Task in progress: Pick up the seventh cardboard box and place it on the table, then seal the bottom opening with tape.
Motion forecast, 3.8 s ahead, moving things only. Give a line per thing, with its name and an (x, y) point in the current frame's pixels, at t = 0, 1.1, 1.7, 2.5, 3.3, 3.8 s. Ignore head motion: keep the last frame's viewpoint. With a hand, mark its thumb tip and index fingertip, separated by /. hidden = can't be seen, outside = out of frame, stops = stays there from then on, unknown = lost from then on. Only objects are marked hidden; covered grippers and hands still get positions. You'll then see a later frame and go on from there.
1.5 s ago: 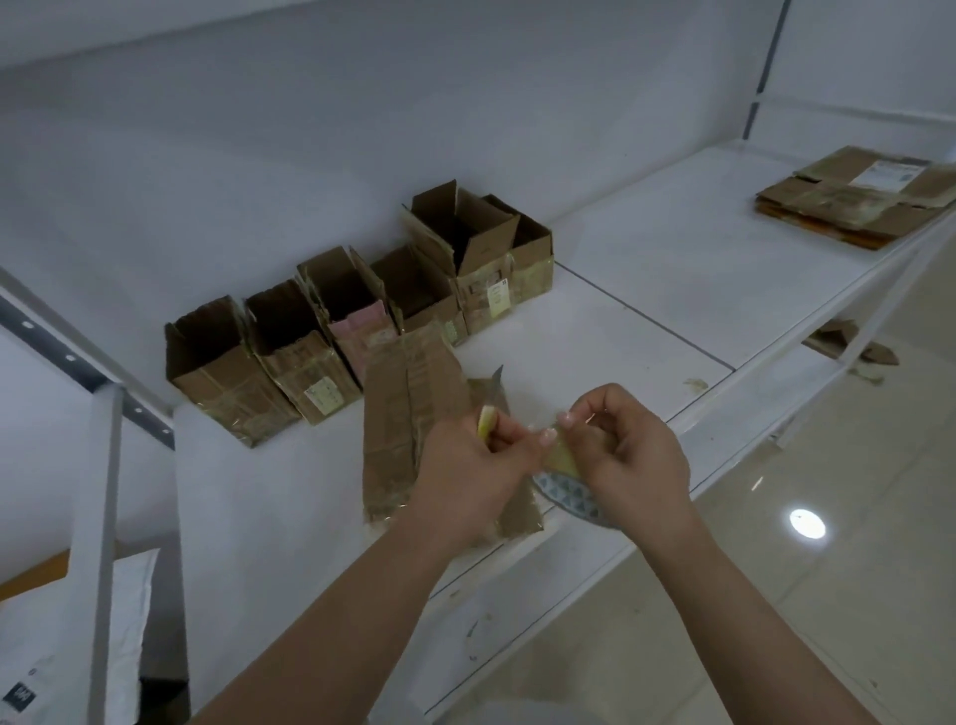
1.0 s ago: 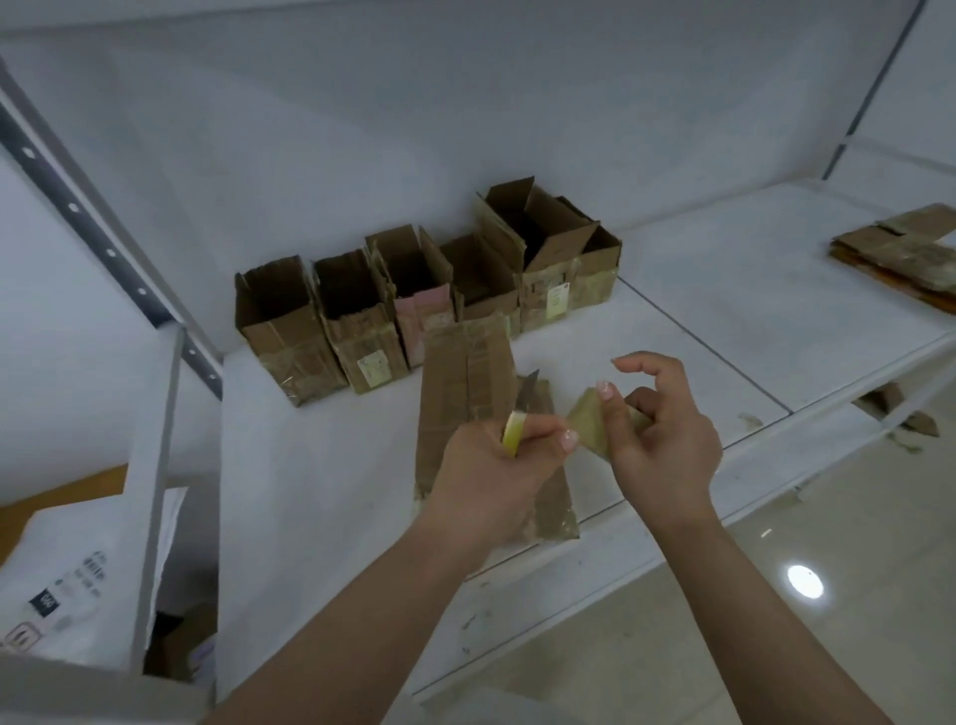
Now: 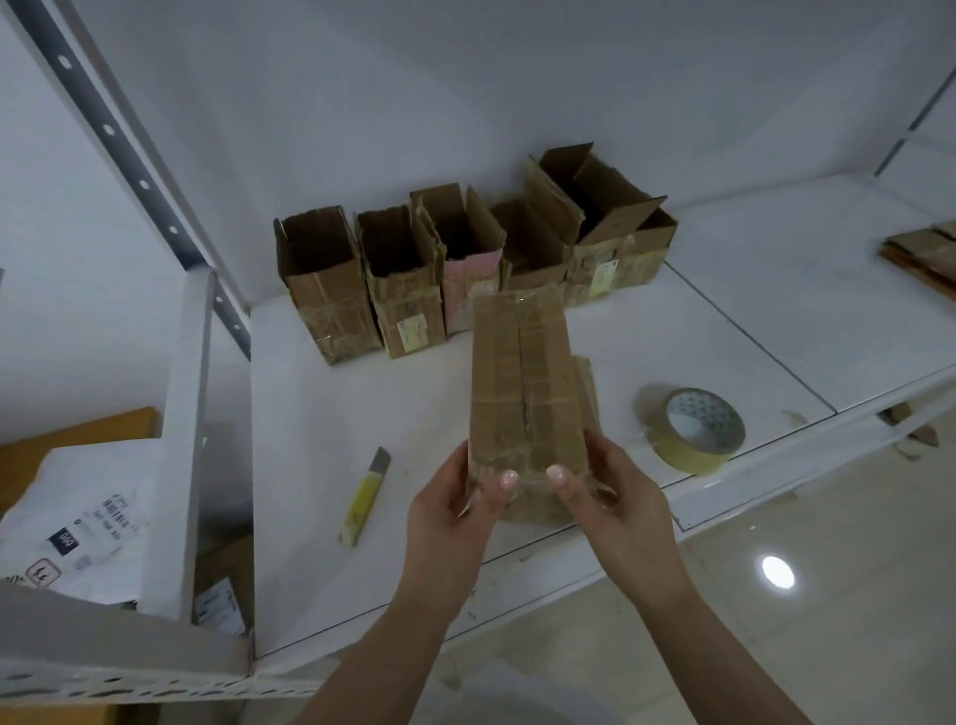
narrow brown cardboard box: (526, 404) (532, 364) (529, 394) (502, 371) (557, 402) (576, 346)
left hand: (520, 470)/(511, 437) (440, 269)/(468, 214) (454, 294)/(489, 280) (442, 294)/(457, 276) (343, 305)/(356, 291) (583, 334)/(507, 244)
right hand: (549, 465)/(565, 427) (606, 316)/(589, 368) (684, 320)/(611, 269) (603, 347)/(586, 288) (641, 343)/(640, 328) (591, 332)/(695, 288)

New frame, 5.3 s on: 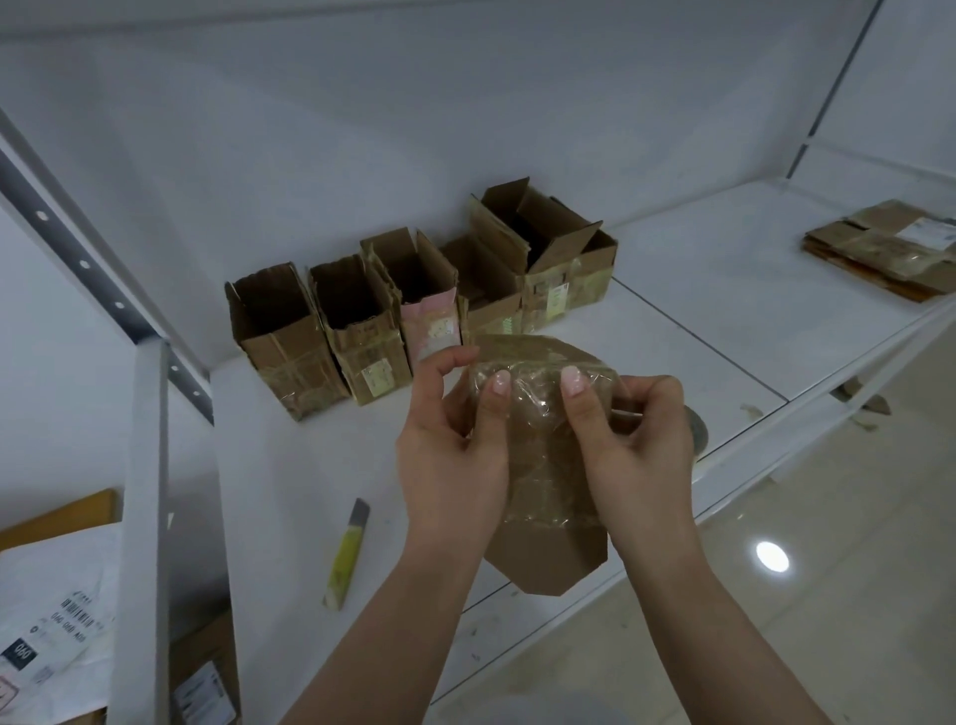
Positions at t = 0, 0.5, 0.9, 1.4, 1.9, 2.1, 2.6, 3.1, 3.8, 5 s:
narrow brown cardboard box: (541, 456) (551, 463) (559, 470) (550, 475) (544, 488) (542, 492) (527, 472) (516, 467) (592, 385) (666, 315)
left hand: (502, 373)/(487, 352) (458, 358)/(492, 334) (498, 367)/(517, 352) (516, 379)/(507, 369) (486, 380)/(494, 366) (485, 385)/(491, 371) (497, 399)/(486, 371) (480, 385)/(499, 378) (471, 454)/(473, 342) (623, 310)/(588, 300)
right hand: (571, 371)/(601, 384) (603, 361)/(619, 385) (595, 368)/(612, 391) (585, 380)/(606, 404) (671, 348)/(591, 335) (641, 355)/(554, 334) (574, 389)/(548, 369) (584, 380)/(549, 369) (741, 291)/(681, 335) (791, 368)/(771, 379)

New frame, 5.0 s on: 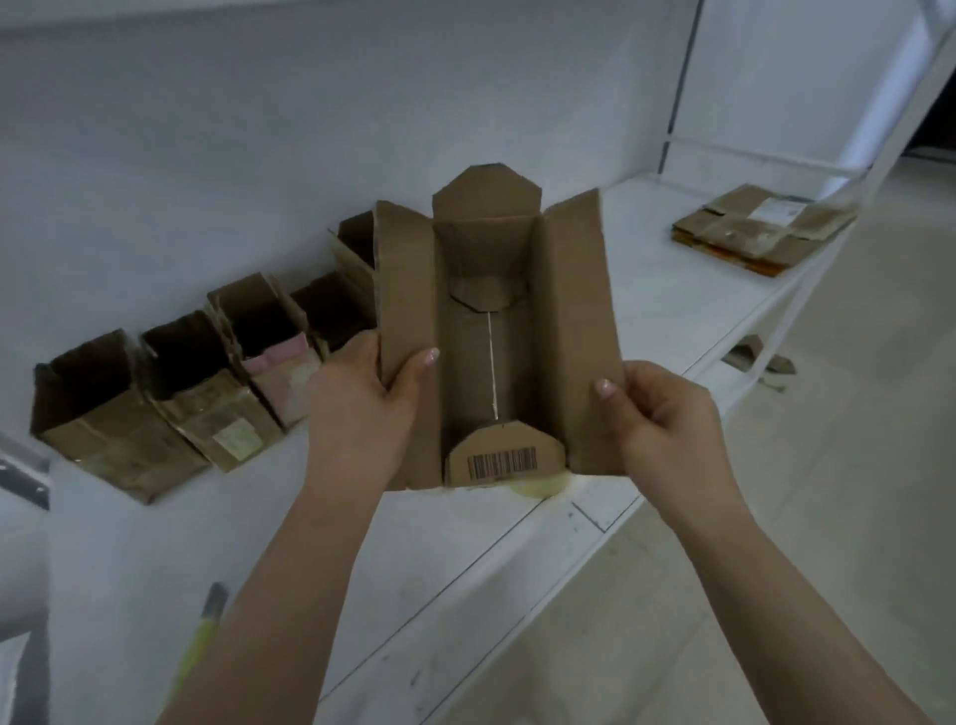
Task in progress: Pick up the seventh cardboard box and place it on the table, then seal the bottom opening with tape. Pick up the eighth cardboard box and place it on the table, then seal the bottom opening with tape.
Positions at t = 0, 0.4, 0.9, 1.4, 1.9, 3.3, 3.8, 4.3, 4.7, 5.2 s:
narrow brown cardboard box: (496, 336) (658, 247) (598, 296) (551, 264) (491, 243) stops
cardboard box with white label, marked A222: (762, 224) (762, 224) (762, 224) (762, 224) (762, 224) (762, 224) (762, 224) (762, 224) (755, 234) (788, 198)
left hand: (431, 344)/(402, 336) (669, 353)/(580, 307) (606, 312)/(570, 304) (531, 245)/(517, 263) (440, 267)/(430, 243) (774, 253)/(764, 236) (814, 216)/(790, 213) (768, 221)/(735, 213) (755, 241)/(710, 229) (738, 195)/(679, 180)
right hand: (602, 378)/(583, 392) (758, 247)/(743, 252) (642, 277)/(640, 266) (590, 247)/(591, 250) (528, 224)/(523, 226) (820, 259)/(821, 247) (873, 223)/(874, 216) (810, 213)/(821, 200) (784, 208)/(797, 201) (834, 139)/(839, 158)

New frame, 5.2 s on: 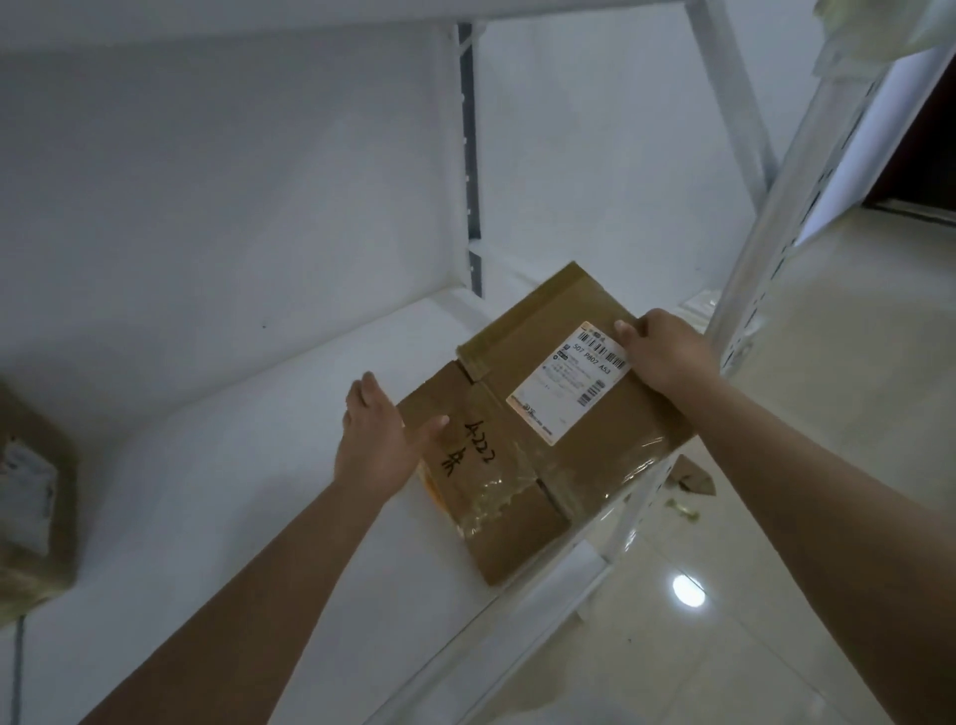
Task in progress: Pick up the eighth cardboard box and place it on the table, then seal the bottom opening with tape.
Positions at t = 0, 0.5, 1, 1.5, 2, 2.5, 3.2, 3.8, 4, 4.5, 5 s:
cardboard box with white label, marked A222: (541, 416) (524, 409) (358, 503) (267, 672) outside outside outside outside outside outside outside
flattened taped cardboard box: hidden (637, 526) (627, 546) (530, 484) stops
left hand: (447, 414)/(364, 371) (413, 408)/(384, 399) (140, 587)/(106, 560) outside unknown
right hand: (621, 318)/(637, 343) (647, 361)/(654, 385) (482, 549)/(515, 515) outside/(391, 710) outside unknown

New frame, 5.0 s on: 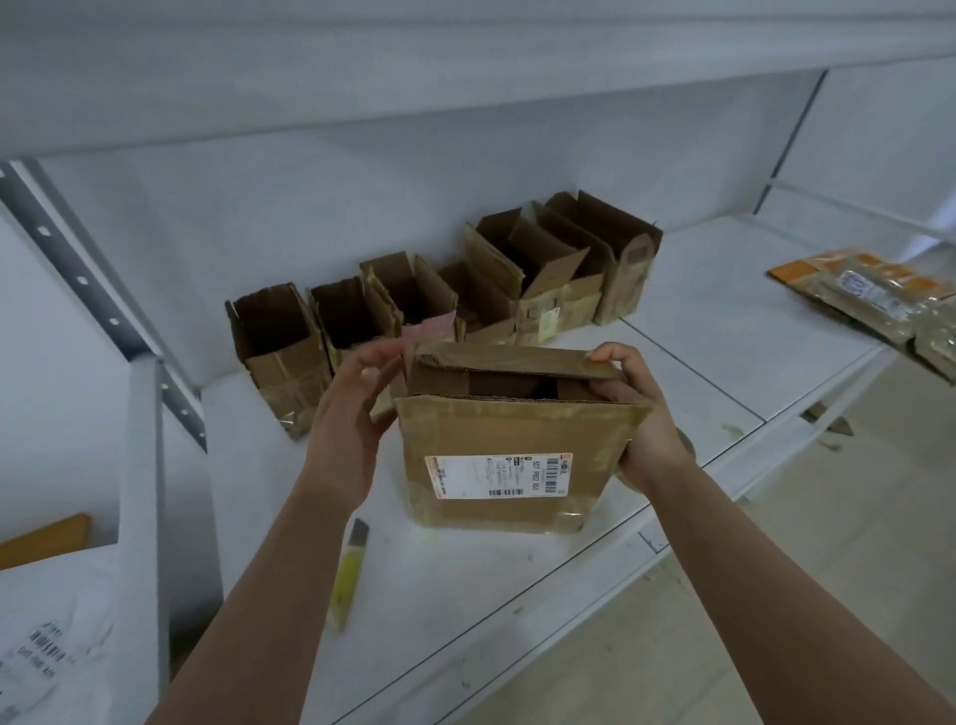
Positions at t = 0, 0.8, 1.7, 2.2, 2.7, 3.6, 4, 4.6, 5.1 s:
roll of packing tape: (684, 445) (684, 445) (693, 383) (526, 363) (529, 357) (511, 358) (512, 360) (515, 351) (606, 354)
cardboard box with white label, marked A222: (511, 441) (517, 446) (516, 440) (507, 454) (509, 455) (511, 455) (512, 456) (518, 466) (522, 465)
left hand: (387, 358)/(410, 348) (492, 343)/(469, 292) (531, 374)/(517, 316) (471, 304)/(514, 299) (430, 300)/(471, 304) (392, 377)/(431, 393) (407, 422)/(440, 432) (469, 302)/(490, 314) (543, 393)/(463, 322)
right hand: (589, 380)/(589, 361) (584, 379)/(582, 360) (682, 398)/(681, 391) (497, 331)/(485, 338) (533, 318)/(527, 340) (454, 297)/(483, 318) (452, 298)/(482, 321) (497, 283)/(492, 339) (547, 293)/(577, 333)

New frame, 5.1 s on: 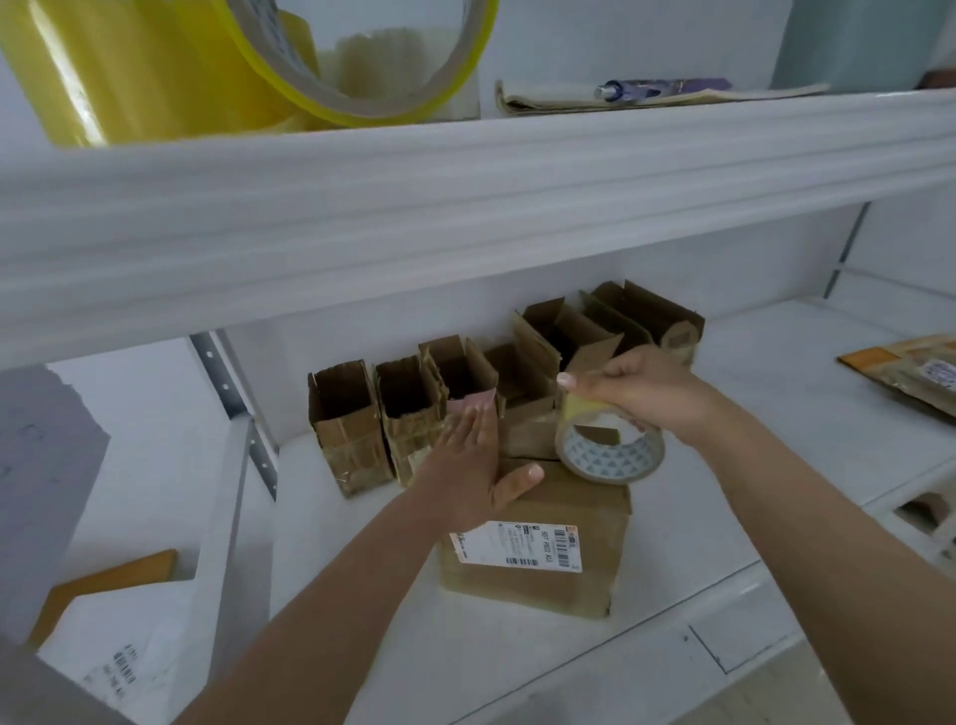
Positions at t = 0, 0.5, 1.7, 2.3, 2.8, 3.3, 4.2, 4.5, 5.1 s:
roll of packing tape: (609, 433) (586, 428) (664, 534) (662, 540) (666, 540) (692, 560) (697, 578) (710, 605) (709, 566)
yellow utility knife: (380, 637) (380, 637) (380, 637) (361, 515) (631, 428) (649, 440) (644, 426) (645, 449) (647, 506)
cardboard box with white label, marked A222: (538, 535) (546, 536) (531, 514) (531, 514) (531, 514) (531, 514) (531, 514) (531, 514) (565, 511)
left hand: (548, 465)/(493, 399) (581, 537)/(546, 411) (387, 442)/(393, 439) (355, 525)/(353, 538) (630, 414)/(631, 455) (639, 426)/(632, 467) (637, 460)/(627, 443) (626, 475)/(606, 412) (599, 544)/(650, 494)
right hand: (555, 377)/(588, 413) (590, 388)/(574, 405) (620, 472)/(644, 513) (626, 477)/(640, 515) (664, 507)/(645, 498) (663, 509)/(661, 510) (668, 510)/(687, 523) (695, 538)/(716, 551) (691, 492)/(710, 512)

